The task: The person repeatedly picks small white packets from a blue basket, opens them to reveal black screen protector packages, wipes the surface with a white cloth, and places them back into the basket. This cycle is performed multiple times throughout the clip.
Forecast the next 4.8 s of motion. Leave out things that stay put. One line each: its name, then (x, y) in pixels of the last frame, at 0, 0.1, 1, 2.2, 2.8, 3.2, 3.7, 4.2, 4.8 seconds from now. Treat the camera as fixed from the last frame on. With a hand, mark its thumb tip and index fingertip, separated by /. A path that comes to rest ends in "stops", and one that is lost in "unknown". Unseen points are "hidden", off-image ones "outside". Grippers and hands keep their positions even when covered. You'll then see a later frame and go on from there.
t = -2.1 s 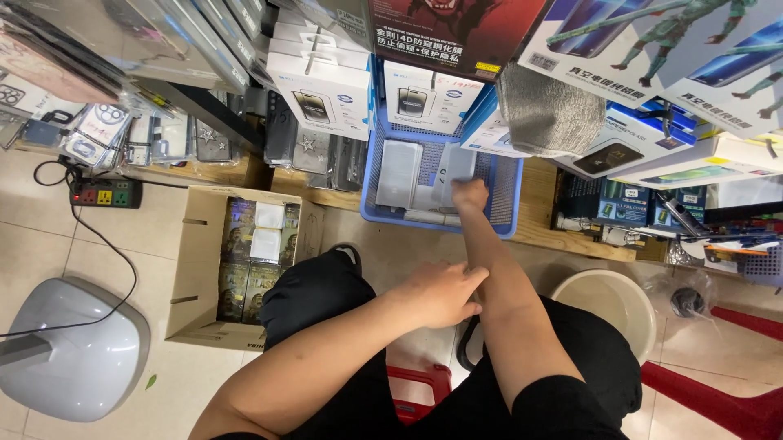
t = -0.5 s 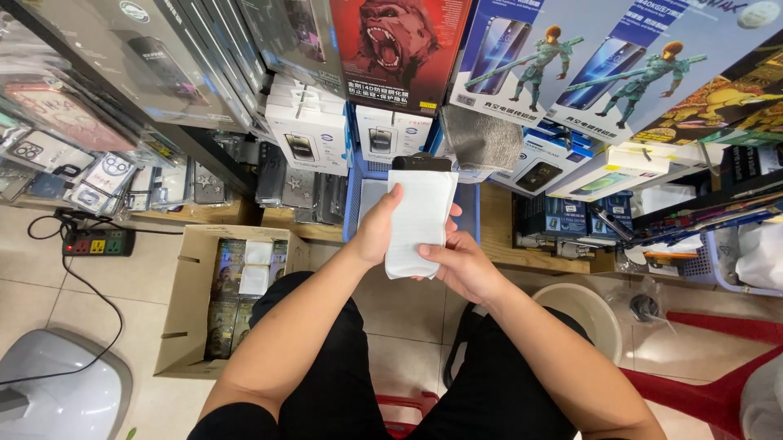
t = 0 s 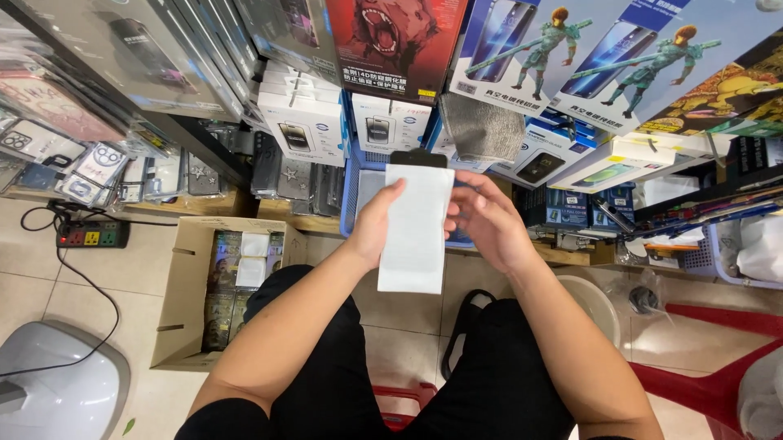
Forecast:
plain white paper sleeve: (414, 229) (433, 254) (437, 304) (408, 266) (396, 247) (381, 226) (406, 253) (394, 239) (388, 230)
black screen protector with faint figure print: (418, 160) (445, 187) (474, 227) (412, 254) (399, 236) (386, 216) (413, 251) (396, 232) (389, 226)
left hand: (413, 178)/(448, 190) (444, 203)/(471, 216) (438, 229)/(492, 259) (391, 195)/(436, 205) (371, 185)/(417, 188) (353, 168)/(399, 159) (395, 193)/(437, 195) (365, 181)/(410, 168) (358, 175)/(404, 164)
right hand: (476, 200)/(456, 177) (487, 201)/(455, 175) (535, 165)/(483, 164) (441, 237)/(427, 189) (414, 280)/(394, 230) (403, 331)/(373, 282) (429, 247)/(420, 192) (397, 329)/(368, 271) (400, 344)/(364, 296)

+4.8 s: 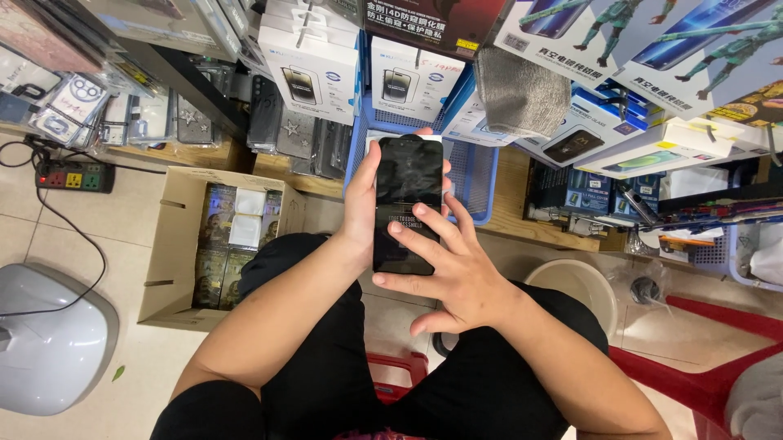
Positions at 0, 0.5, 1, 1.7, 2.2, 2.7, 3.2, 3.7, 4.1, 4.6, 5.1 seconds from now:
plain white paper sleeve: (404, 208) (425, 234) (423, 234) (423, 233) (435, 240) (432, 235) (433, 231) (406, 199) (385, 177) (370, 169) (375, 180)
black screen protector with faint figure print: (409, 205) (433, 239) (427, 233) (429, 235) (443, 258) (437, 233) (438, 231) (412, 200) (390, 179) (377, 170) (381, 178)
left hand: (375, 140)/(430, 132) (420, 164)/(467, 173) (418, 155)/(465, 170) (399, 165)/(446, 166) (441, 184)/(480, 200) (417, 177)/(460, 181) (427, 158)/(448, 181) (382, 132)/(420, 146) (344, 122)/(406, 123) (312, 122)/(357, 96) (312, 127)/(363, 109)
right hand: (412, 343)/(374, 284) (458, 257)/(434, 193) (456, 256)/(449, 179) (427, 285)/(402, 224) (449, 258)/(441, 182) (466, 231)/(471, 156) (473, 228)/(477, 153) (460, 255)/(443, 178) (465, 269)/(429, 199) (447, 306)/(415, 230) (438, 292)/(416, 226)

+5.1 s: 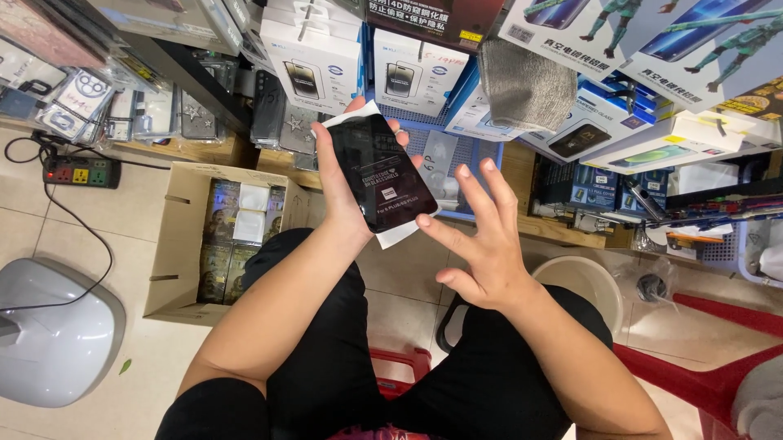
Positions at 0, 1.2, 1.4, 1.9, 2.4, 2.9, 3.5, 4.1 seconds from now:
plain white paper sleeve: (376, 175) (388, 192) (397, 199) (438, 224) (449, 199) (456, 204) (417, 190) (429, 199)
black screen protector with faint figure print: (382, 172) (410, 192) (421, 205) (455, 218) (460, 223) (473, 221) (518, 230) (518, 220)
left hand: (313, 122)/(364, 103) (376, 127)/(402, 119) (409, 147)/(419, 126) (475, 251)/(486, 166) (485, 243)/(461, 136) (492, 253)/(462, 147) (439, 180)/(421, 124) (454, 190)/(443, 137)
right hand: (439, 287)/(417, 221) (428, 325)/(401, 262) (429, 308)/(404, 249) (483, 270)/(455, 202) (495, 243)/(476, 178) (484, 242)/(476, 161) (593, 179)/(496, 147) (600, 186)/(520, 143)

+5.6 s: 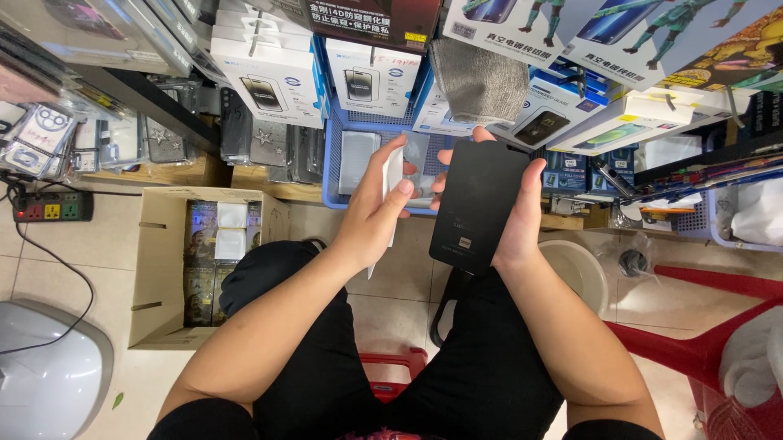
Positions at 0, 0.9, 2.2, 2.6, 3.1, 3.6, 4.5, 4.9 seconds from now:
plain white paper sleeve: (391, 198) (411, 184) (407, 224) (394, 201) (413, 181) (426, 190) (398, 208) (381, 180)
black screen protector with faint figure print: (477, 207) (525, 164) hidden hidden hidden hidden hidden hidden
left hand: (409, 181)/(401, 140) (410, 183)/(419, 177) (425, 193)/(420, 184) (392, 150)/(383, 172) (385, 158)/(384, 184) (406, 175)/(389, 196) (390, 146)/(388, 178) (339, 103)/(348, 111)
right hand: (544, 166)/(477, 131) (613, 161)/(581, 121) (431, 197)/(431, 173) (386, 256)/(383, 255) (383, 234)/(379, 244) (408, 207)/(400, 218) (431, 182)/(425, 199) (398, 191)/(397, 205)

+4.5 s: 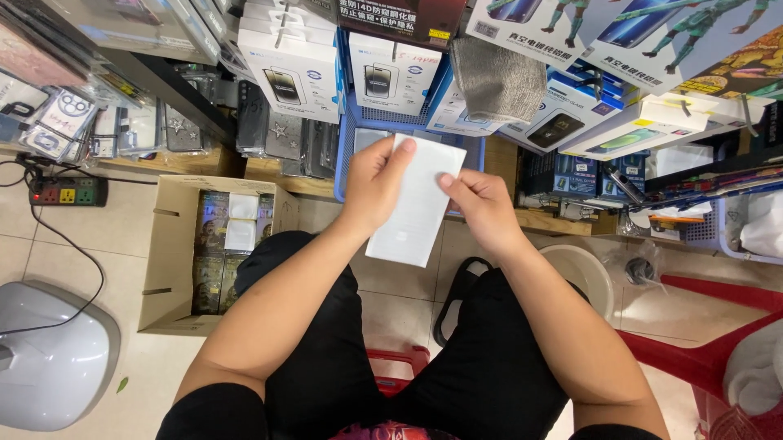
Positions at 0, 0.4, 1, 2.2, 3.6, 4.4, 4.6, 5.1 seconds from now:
plain white paper sleeve: (415, 200) (395, 176) (385, 154) (367, 156) stops
white paper sleeve marked 6P: (422, 147) (422, 147) (422, 147) (418, 142) (431, 187) (418, 208) (414, 205) (412, 189)
left hand: (410, 140)/(407, 171) (362, 96)/(369, 105) (491, 229)/(484, 221) (480, 241)/(467, 243) (466, 195)/(472, 176) (386, 138)/(472, 148) (373, 134)/(467, 143) (374, 135)/(464, 139)
right hand: (447, 179)/(439, 195) (413, 186)/(411, 200) (397, 159)/(400, 167) (402, 165)/(413, 159) (454, 195)/(448, 192) (429, 272)/(406, 264) (413, 249)/(403, 259) (404, 227)/(400, 226)

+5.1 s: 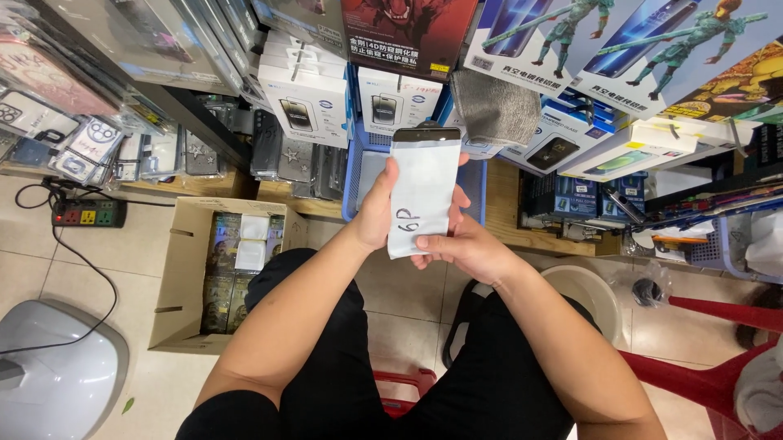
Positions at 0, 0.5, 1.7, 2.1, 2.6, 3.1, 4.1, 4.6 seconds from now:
white paper sleeve marked 6P: (421, 199) (429, 223) (457, 271) (464, 281) (460, 293) (454, 287) (422, 245) (417, 238)
black screen protector with gorilla print: (426, 136) (441, 157) (492, 201) (503, 206) (531, 199) (495, 217) (428, 231) (421, 225)
left hand: (385, 157)/(467, 160) (432, 195)/(476, 202) (464, 251)/(506, 263) (462, 261)/(510, 273) (470, 271)/(511, 300) (457, 220)/(512, 251) (409, 178)/(463, 197) (404, 176)/(447, 179)
right hand: (412, 242)/(408, 241) (483, 196)/(468, 179) (530, 171)/(480, 160) (556, 163)/(493, 161) (615, 148)/(548, 139) (568, 147)/(502, 151) (469, 209)/(456, 160) (446, 227)/(431, 172)

